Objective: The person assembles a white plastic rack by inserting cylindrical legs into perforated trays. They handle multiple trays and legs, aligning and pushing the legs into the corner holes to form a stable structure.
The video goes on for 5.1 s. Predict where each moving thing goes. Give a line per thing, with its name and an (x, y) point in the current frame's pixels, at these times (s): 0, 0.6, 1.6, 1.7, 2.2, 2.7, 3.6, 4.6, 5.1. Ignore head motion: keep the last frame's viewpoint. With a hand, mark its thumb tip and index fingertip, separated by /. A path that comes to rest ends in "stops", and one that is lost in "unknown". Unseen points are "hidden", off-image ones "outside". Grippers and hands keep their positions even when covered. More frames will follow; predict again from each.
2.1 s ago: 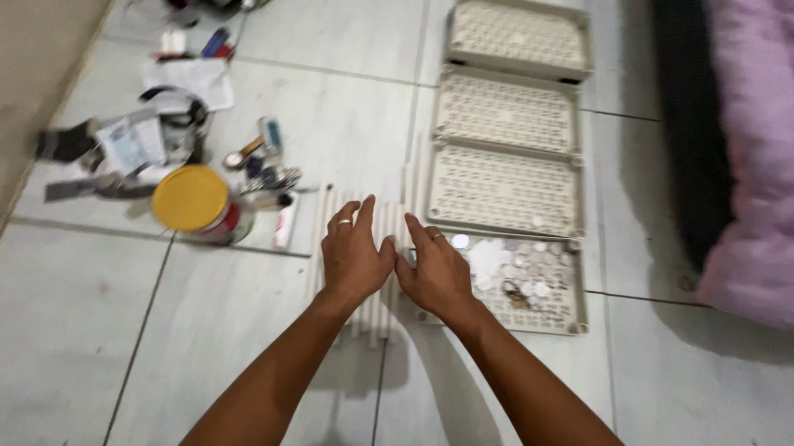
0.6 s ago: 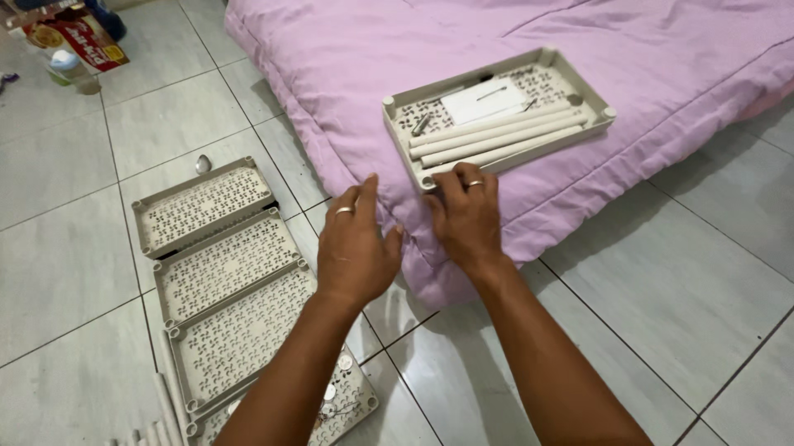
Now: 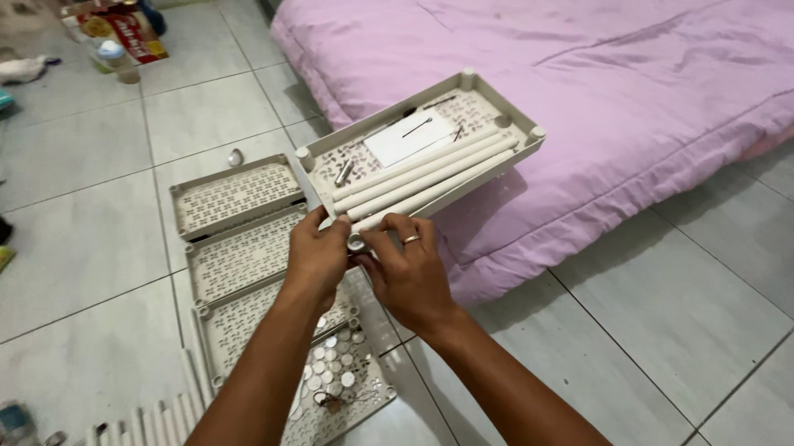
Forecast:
white perforated plastic tray: (419, 155) (222, 287) outside outside outside outside (320, 427) stops
bunch of white plastic tubes: (424, 180) (424, 180) (424, 180) (424, 180) (424, 180) (424, 180) outside outside outside
left hand: (347, 216)/(345, 204) (145, 338)/(149, 308) outside outside outside outside outside/(271, 436) outside outside
right hand: (361, 258)/(362, 236) (358, 253)/(376, 209) outside/(414, 426) outside/(418, 441) outside (423, 441)/(421, 415) outside/(323, 411) outside/(330, 440) outside

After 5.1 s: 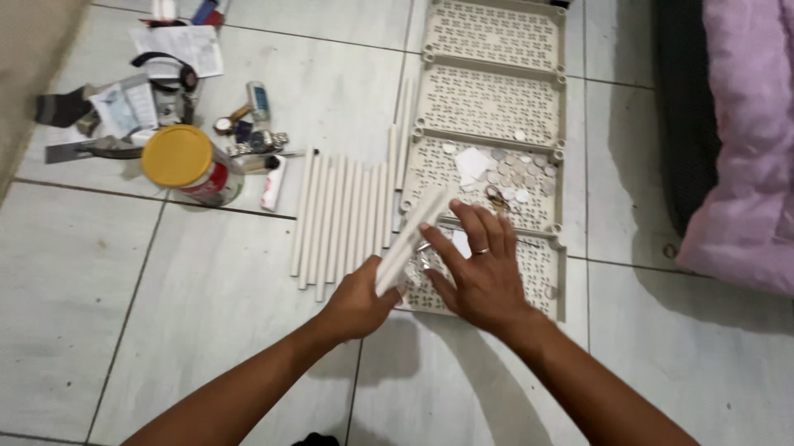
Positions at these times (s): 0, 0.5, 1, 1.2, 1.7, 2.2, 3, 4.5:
bunch of white plastic tubes: (412, 240) (354, 236) (338, 236) (325, 224) (343, 216) (360, 221) stops
left hand: (402, 291)/(390, 272) (365, 252)/(364, 248) (346, 258)/(347, 246) (342, 255)/(340, 243) (343, 253)/(323, 226) (369, 267)/(356, 241) (479, 209)/(461, 185) (446, 217)/(423, 190)
right hand: (430, 270)/(429, 229) (368, 248)/(374, 235) (350, 264)/(358, 238) (341, 272)/(343, 240) (350, 268)/(357, 236) (387, 275)/(385, 271) (549, 244)/(520, 193) (518, 243)/(523, 194)

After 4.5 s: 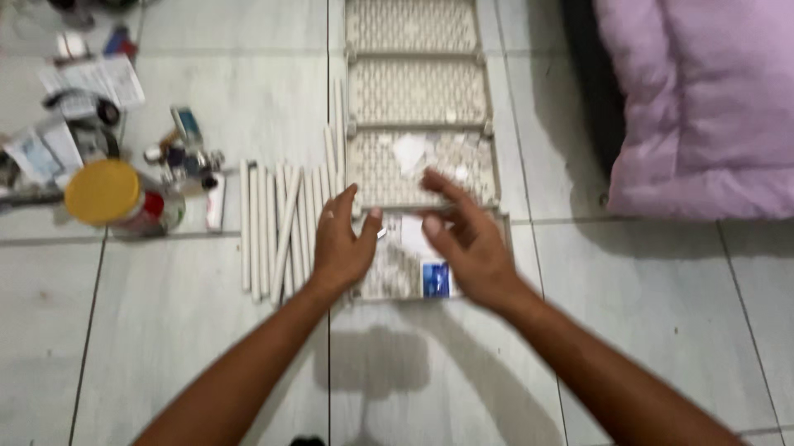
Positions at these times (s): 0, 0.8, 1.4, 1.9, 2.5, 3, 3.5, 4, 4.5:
white perforated plastic tray: (428, 254) (434, 252) (442, 263) (449, 267) (510, 253) (540, 257) (392, 199) (102, 102) outside
left hand: (375, 211)/(354, 188) (358, 299)/(363, 278) (359, 306)/(370, 296) (360, 296)/(377, 288) (419, 231)/(440, 212) (422, 251)/(436, 196) (236, 215)/(220, 197) outside outside
right hand: (429, 225)/(433, 178) (512, 295)/(512, 270) (519, 318)/(517, 302) (523, 331)/(530, 308) (591, 318)/(602, 290) (647, 322)/(656, 313) (534, 227)/(540, 182) (205, 143)/(165, 28) (109, 155)/(106, 91)

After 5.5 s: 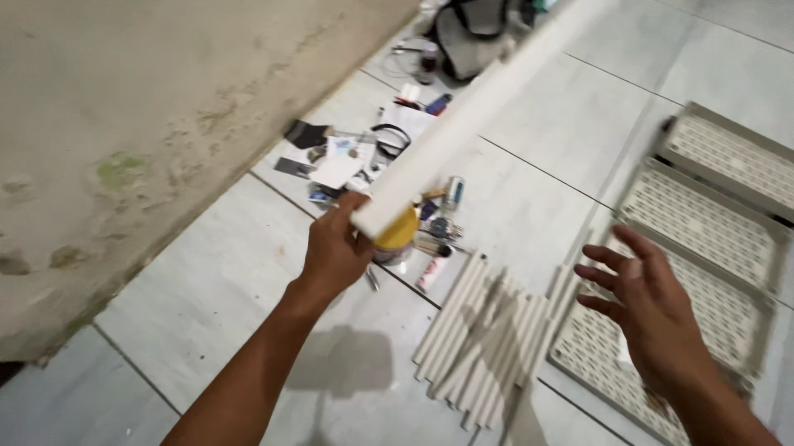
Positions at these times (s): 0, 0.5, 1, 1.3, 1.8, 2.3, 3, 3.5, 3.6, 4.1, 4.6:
white perforated plastic tray: (478, 105) (652, 373) outside outside outside outside stops
white perforated plastic tray: (633, 359) (633, 359) (633, 359) (633, 359) (633, 359) (633, 359) (644, 365) (636, 350) (625, 325) (527, 201) (410, 107)
small metal nail clipper: (372, 279) (396, 325) (415, 360) (390, 306) (311, 216) (311, 216) (311, 216) (311, 216) (311, 216) (311, 216) hidden
left hand: (372, 228)/(366, 196) (492, 342)/(510, 342) (414, 371)/(408, 351) (387, 312)/(383, 314) (350, 254)/(340, 247) (414, 295)/(408, 285) (513, 346)/(525, 310) (535, 333)/(556, 324) (525, 319)/(538, 308) (411, 226)/(415, 214) (329, 172)/(315, 147)
right hand: (628, 252)/(616, 233) outside/(787, 384) outside outside outside outside outside outside outside/(767, 443) (644, 285)/(674, 249) (555, 307)/(572, 265)

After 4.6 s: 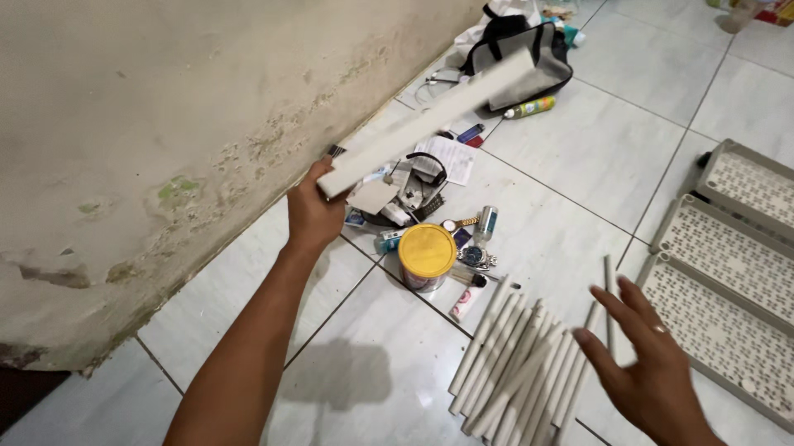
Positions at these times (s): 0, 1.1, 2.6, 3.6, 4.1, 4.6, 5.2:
white perforated plastic tray: (428, 124) (482, 88) outside (726, 445) stops
left hand: (346, 189)/(333, 162) (409, 160)/(404, 155) (658, 429)/(696, 411) outside outside outside outside
right hand: (577, 337)/(594, 293) (723, 357)/(727, 340) outside outside outside outside outside

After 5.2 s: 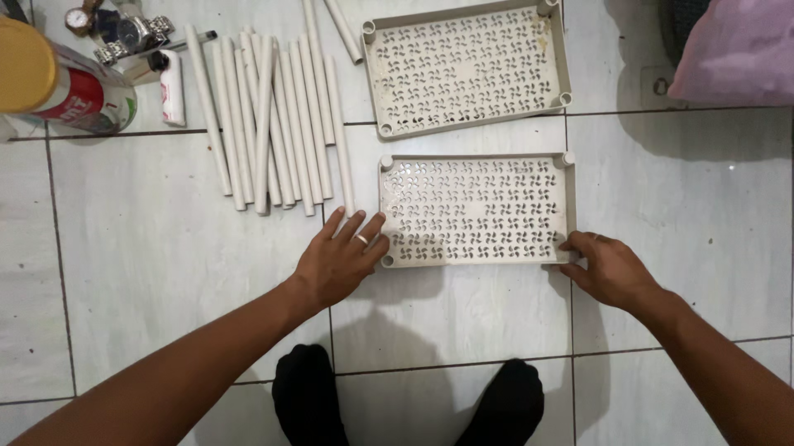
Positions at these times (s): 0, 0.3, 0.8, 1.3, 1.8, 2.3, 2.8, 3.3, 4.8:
white perforated plastic tray: (478, 209) (490, 200) (499, 206) (479, 204) (476, 201) (458, 213) stops
white plastic tube leg: (263, 125) (263, 125) (263, 125) (263, 125) (263, 125) (252, 120) (263, 115) (444, 146) (370, 155)
left hand: (370, 268)/(380, 240) (376, 231)/(379, 201) (393, 169)/(384, 176) (390, 172)/(375, 192) (388, 172)/(375, 184) (283, 166)/(257, 148) (281, 166)/(270, 154) (413, 194)/(421, 173) (379, 183)/(382, 175)
right hand: (559, 268)/(565, 250) (599, 259)/(604, 248) (608, 165)/(614, 154) (559, 164)/(576, 166) (540, 171)/(568, 140) (478, 248)/(477, 185) (475, 247)/(474, 182) (451, 148)/(443, 123) (370, 164)/(367, 140)

